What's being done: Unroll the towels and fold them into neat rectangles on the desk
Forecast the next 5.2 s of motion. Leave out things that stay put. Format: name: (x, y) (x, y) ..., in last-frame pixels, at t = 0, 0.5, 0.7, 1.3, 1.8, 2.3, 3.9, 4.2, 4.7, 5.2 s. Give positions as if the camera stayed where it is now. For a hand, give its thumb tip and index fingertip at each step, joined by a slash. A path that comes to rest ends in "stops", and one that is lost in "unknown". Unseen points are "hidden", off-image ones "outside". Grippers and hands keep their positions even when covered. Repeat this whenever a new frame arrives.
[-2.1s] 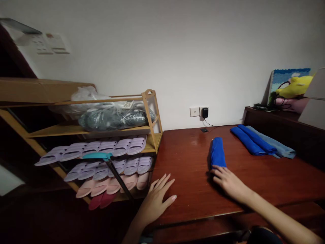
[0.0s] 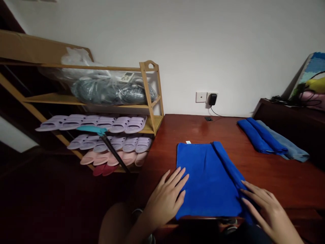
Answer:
blue towel with white tag: (209, 179) (209, 180) (208, 182) (201, 183) (201, 176) (196, 172) (200, 174) stops
left hand: (182, 192)/(192, 176) (173, 192)/(185, 175) (162, 192)/(177, 175) (174, 182)/(179, 166) (176, 157)/(177, 146) (167, 144)/(166, 139) (178, 156)/(176, 145) stops
right hand: (248, 207)/(241, 193) (247, 200)/(244, 182) (258, 197)/(261, 181) (231, 183)/(231, 165) (218, 159)/(219, 147) (214, 156)/(215, 144) unknown

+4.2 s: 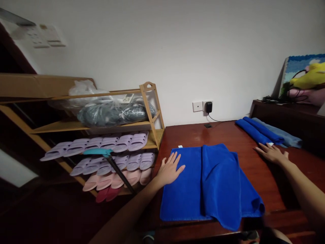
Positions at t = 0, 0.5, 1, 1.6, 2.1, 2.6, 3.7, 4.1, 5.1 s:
blue towel with white tag: (209, 183) (208, 183) (208, 182) (207, 184) (216, 182) (218, 186) (222, 188) (218, 187) (217, 186)

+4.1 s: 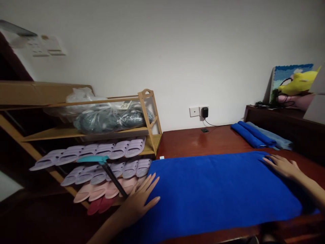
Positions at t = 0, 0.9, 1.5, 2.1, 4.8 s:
blue towel with white tag: (216, 192) (214, 191) (213, 190) (214, 190) (223, 184)
left hand: (158, 198)/(160, 178) (163, 189)/(164, 173) (167, 173)/(164, 163) (167, 167)/(164, 158) (164, 194)/(166, 176)
right hand: (263, 159)/(265, 155) (252, 150)/(257, 149) (256, 156)/(257, 151) (256, 152)/(258, 147) (272, 155)/(267, 153)

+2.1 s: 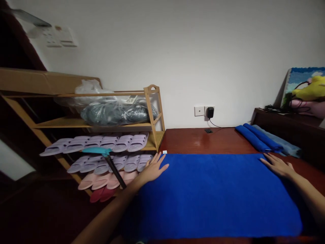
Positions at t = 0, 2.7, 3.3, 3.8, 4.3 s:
blue towel with white tag: (214, 193) (225, 188) (221, 188) (226, 189) (226, 187)
left hand: (168, 165)/(165, 155) (163, 193)/(166, 174) (171, 198)/(172, 180) (210, 146)/(209, 146) (217, 151)/(215, 149)
right hand: (262, 159)/(264, 153) (280, 163)/(275, 161) (268, 160)/(270, 153) (253, 239)/outside (235, 223)/(230, 240)

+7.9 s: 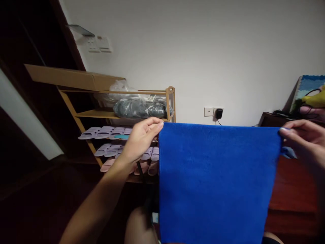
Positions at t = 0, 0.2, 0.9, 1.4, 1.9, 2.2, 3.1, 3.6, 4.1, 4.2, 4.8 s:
blue towel with white tag: (216, 186) (211, 176) (206, 183) (206, 176) (207, 173) (207, 169) (208, 179) (205, 181) (209, 179) stops
left hand: (167, 125)/(166, 127) (174, 133)/(172, 135) (184, 142)/(183, 140) (188, 140)/(188, 136) (192, 147)/(190, 141) (180, 183)/(186, 173) (177, 211)/(183, 200) (200, 149)/(200, 143) (198, 150)/(194, 144) (198, 149)/(193, 143) (198, 169)/(195, 156)
right hand: (274, 134)/(276, 131) (253, 136)/(255, 136) (223, 148)/(226, 149) (218, 141)/(220, 139) (215, 149)/(217, 142) (231, 191)/(223, 172) (246, 210)/(233, 187) (199, 151)/(199, 143) (216, 151)/(219, 146) (218, 151)/(222, 146) (216, 170)/(216, 158)

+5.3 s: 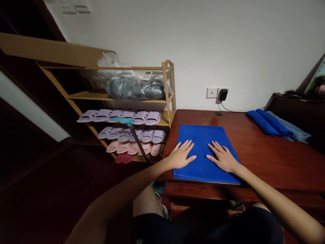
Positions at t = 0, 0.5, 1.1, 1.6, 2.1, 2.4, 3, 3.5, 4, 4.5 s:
blue towel with white tag: (204, 152) (203, 144) (200, 135) (199, 132) (196, 122) stops
rolled blue towel: (262, 123) (262, 123) (262, 123) (262, 123) (262, 123) (262, 123) (262, 123) (260, 121) (248, 138) (236, 156)
left hand: (196, 156)/(195, 144) (196, 157)/(197, 145) (191, 151)/(192, 140) (189, 160)/(188, 147) (185, 140)/(184, 133) (184, 139)/(184, 133) (184, 138)/(183, 131) (183, 137)/(181, 132) (183, 138)/(182, 133) (193, 164)/(200, 154)
right hand: (207, 155)/(208, 143) (205, 154)/(212, 143) (204, 151)/(210, 140) (208, 162)/(213, 148) (202, 143)/(207, 134) (202, 141)/(207, 133) (253, 133)/(256, 132) (253, 133)/(259, 137) (229, 162)/(236, 159) (238, 160)/(234, 147)

